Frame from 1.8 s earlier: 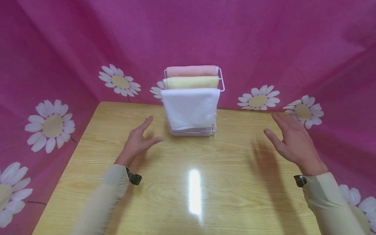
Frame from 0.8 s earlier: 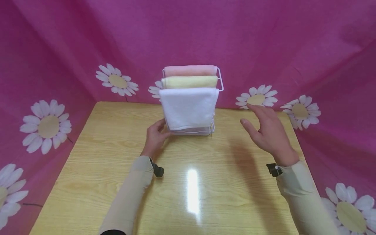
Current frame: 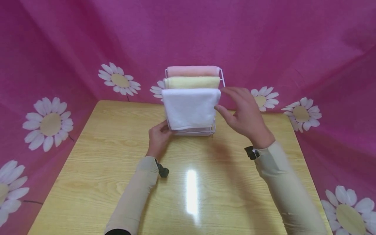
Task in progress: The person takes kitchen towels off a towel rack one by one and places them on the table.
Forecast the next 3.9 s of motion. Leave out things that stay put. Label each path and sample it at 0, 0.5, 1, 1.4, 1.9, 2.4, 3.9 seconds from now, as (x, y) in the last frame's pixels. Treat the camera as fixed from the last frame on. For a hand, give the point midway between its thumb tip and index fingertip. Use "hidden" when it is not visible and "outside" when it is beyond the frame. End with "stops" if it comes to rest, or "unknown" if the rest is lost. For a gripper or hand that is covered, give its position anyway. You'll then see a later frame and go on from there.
white folded towel: (191, 108) (191, 108) (191, 108) (190, 108) (190, 108) (190, 107) (192, 79)
right hand: (219, 100) (203, 92) (194, 92) (192, 93) (192, 94) (192, 90) (199, 56)

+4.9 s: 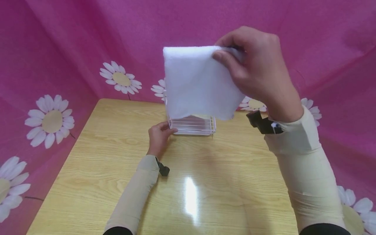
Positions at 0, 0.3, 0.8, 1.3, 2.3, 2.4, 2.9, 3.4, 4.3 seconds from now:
white folded towel: (203, 82) (206, 101) (208, 121) (206, 130) (200, 138) (200, 137) (199, 137) (199, 139) (196, 151)
right hand: (218, 54) (221, 78) (220, 102) (218, 115) (207, 124) (206, 124) (205, 126) (204, 130) (204, 154)

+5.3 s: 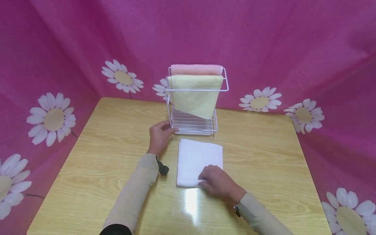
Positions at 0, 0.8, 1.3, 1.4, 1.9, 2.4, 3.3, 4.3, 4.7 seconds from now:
right hand: (201, 179) (202, 173) (201, 154) (202, 150) (200, 127) (196, 107) (191, 80) (196, 81) (196, 80)

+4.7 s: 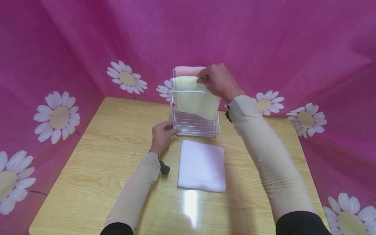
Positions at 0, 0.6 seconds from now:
yellow folded towel: (198, 95) (199, 87)
right hand: (200, 82) (201, 70)

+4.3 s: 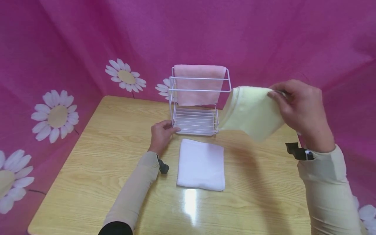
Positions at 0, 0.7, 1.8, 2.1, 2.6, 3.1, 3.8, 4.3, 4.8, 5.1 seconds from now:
yellow folded towel: (255, 112) (259, 124) (255, 135) (253, 136) (251, 141) (250, 145) (249, 155) (247, 159) (247, 161) (248, 165)
right hand: (269, 93) (270, 109) (261, 122) (259, 124) (257, 130) (256, 136) (255, 152) (253, 162) (251, 171) (249, 177)

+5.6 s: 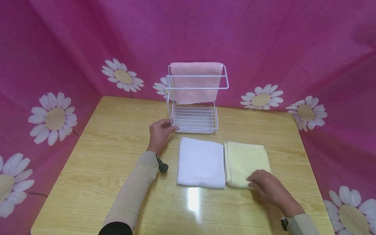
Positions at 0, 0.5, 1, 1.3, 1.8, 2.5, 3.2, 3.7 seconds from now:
right hand: (248, 179) (247, 182) (244, 170) (239, 157) (232, 120) (217, 85) (204, 72) (198, 68)

